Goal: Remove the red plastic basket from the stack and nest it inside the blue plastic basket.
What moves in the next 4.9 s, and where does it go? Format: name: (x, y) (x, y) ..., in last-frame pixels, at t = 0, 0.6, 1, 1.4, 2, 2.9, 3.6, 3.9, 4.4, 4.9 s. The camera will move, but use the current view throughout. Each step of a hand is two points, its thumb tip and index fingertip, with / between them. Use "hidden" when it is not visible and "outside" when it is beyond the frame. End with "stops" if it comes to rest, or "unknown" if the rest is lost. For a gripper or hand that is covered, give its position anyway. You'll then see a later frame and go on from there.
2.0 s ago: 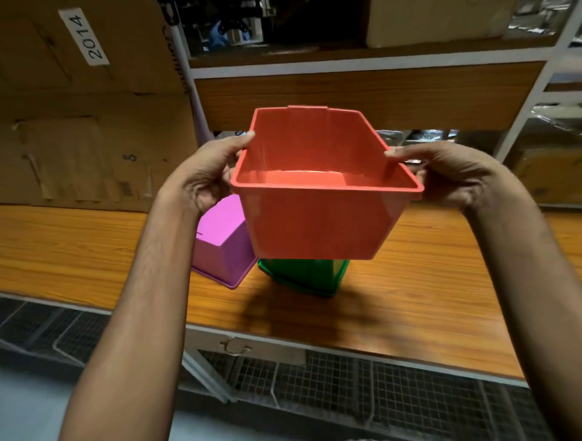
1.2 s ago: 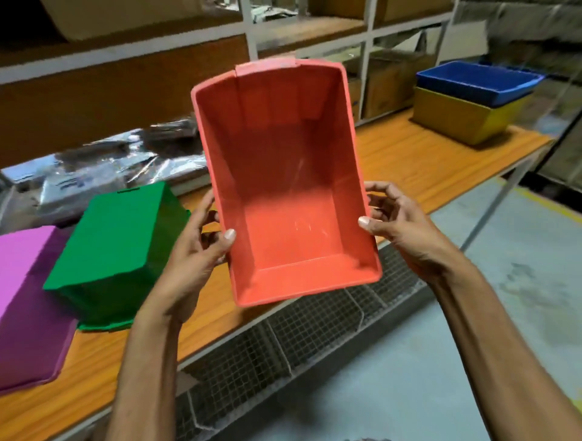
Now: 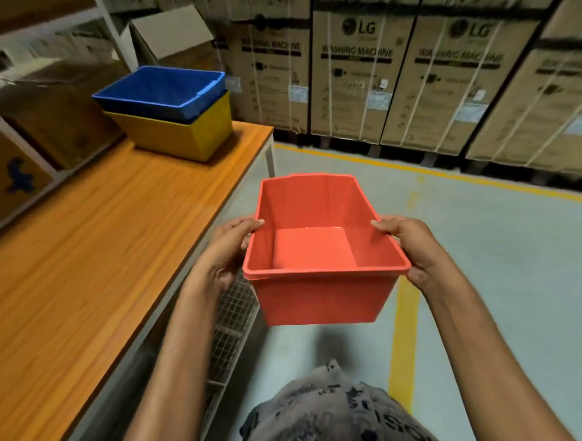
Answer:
red plastic basket: (323, 250) (335, 171) (314, 95) (237, 50) outside (155, 88) (158, 90) (165, 77) stops
left hand: (264, 221)/(268, 220) (294, 151)/(296, 138) (290, 86)/(279, 67) (224, 49)/(206, 21) (148, 5)/outside (136, 66)/(137, 72) (139, 73)/(130, 76) (161, 64)/(141, 55) (229, 110)/(212, 103) (281, 196)/(259, 202)
right hand: (371, 224)/(365, 218) (375, 145)/(375, 138) (358, 58)/(355, 54) (291, 12)/(285, 2) outside (187, 53)/(185, 51) (194, 51)/(188, 49) (208, 44)/(201, 34) (244, 95)/(235, 84) (283, 175)/(269, 171)

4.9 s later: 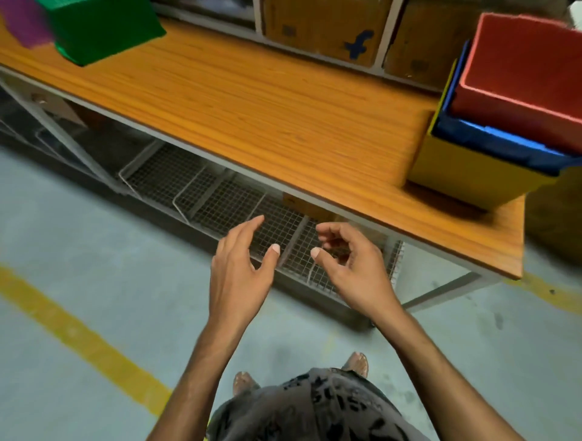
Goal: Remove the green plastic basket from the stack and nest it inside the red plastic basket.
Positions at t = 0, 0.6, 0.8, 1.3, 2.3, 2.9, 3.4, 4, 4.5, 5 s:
green plastic basket: (102, 25) (102, 25) (102, 25) (102, 25) (102, 25) (102, 25) (99, 19) outside (92, 14) (101, 21)
left hand: (276, 245)/(264, 216) (78, 221)/(63, 198) (43, 184)/(26, 164) outside outside (12, 9)/outside (24, 2)/outside outside outside outside
right hand: (315, 250)/(317, 228) (110, 205)/(115, 192) (64, 167)/(69, 154) outside outside (20, 15)/outside (24, 23)/(55, 10) outside outside (45, 16)/outside

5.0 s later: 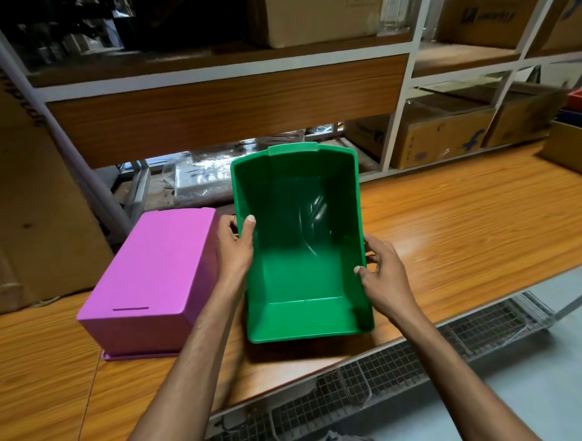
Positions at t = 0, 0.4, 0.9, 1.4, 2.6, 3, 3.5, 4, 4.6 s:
green plastic basket: (303, 242) (308, 226) (329, 242) (352, 267) outside outside outside outside outside
left hand: (249, 217)/(243, 228) (270, 253)/(260, 226) (270, 242)/(262, 226) (282, 272)/(277, 245) outside outside outside outside outside
right hand: (359, 267)/(356, 231) (353, 243)/(345, 200) (382, 242)/(381, 214) (411, 294)/(422, 256) outside outside outside outside outside

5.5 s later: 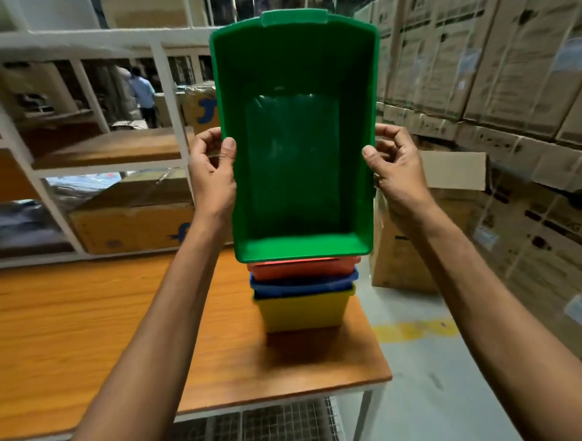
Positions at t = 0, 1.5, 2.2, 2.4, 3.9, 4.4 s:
green plastic basket: (298, 138) (300, 221) (304, 179) (304, 155) (298, 140) (292, 140)
left hand: (229, 139)/(226, 133) (257, 214)/(255, 215) (244, 127)/(251, 146) (215, 110)/(229, 130) (231, 122)/(208, 117) (237, 134)/(236, 131)
right hand: (365, 150)/(367, 133) (332, 211)/(336, 209) (352, 153)/(346, 152) (357, 142)/(361, 137) (322, 94)/(324, 90) (335, 134)/(335, 129)

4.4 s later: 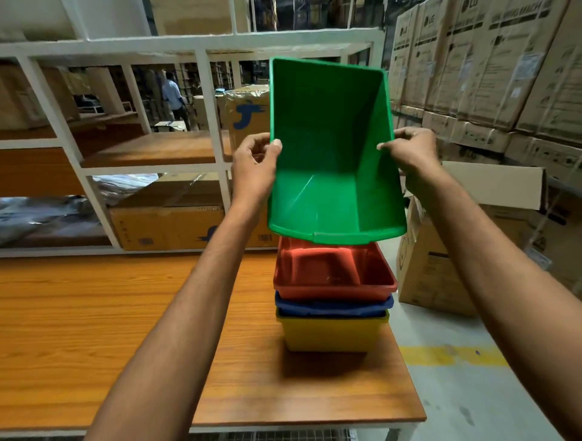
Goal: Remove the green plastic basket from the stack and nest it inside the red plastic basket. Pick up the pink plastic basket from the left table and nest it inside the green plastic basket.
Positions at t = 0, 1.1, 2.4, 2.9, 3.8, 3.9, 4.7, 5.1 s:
green plastic basket: (333, 153) (332, 234) (326, 252) hidden hidden hidden hidden hidden
left hand: (274, 143)/(273, 140) (283, 216)/(285, 219) (224, 322)/(211, 304) outside outside outside outside outside
right hand: (379, 147)/(378, 141) (371, 218)/(373, 216) (288, 307)/(283, 294) outside outside outside outside outside

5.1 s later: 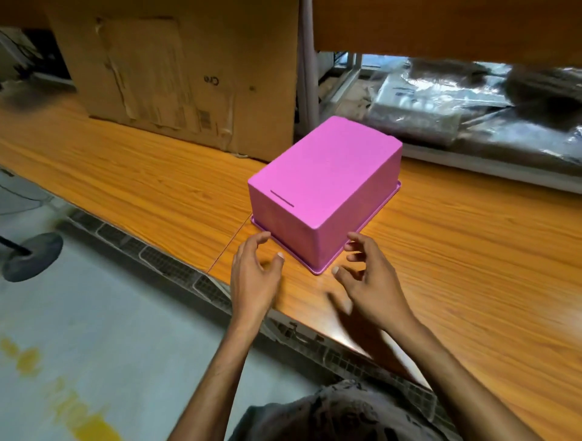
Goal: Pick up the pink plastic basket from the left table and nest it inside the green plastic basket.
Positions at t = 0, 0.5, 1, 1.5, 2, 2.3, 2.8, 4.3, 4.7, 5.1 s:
pink plastic basket: (326, 191) (330, 192) (345, 181) (389, 145) (383, 208) (347, 182) (327, 179) outside hidden hidden
left hand: (280, 256)/(271, 234) (269, 224)/(257, 194) (252, 191)/(260, 169) (260, 121)/(278, 110) (289, 179)/(279, 172) (267, 152)/(259, 153) (253, 157)/(247, 158) outside unknown
right hand: (334, 270)/(345, 237) (299, 252)/(334, 228) (305, 247)/(345, 206) (429, 159)/(426, 130) (447, 201)/(449, 185) (352, 228)/(369, 191) (312, 214)/(333, 170) unknown

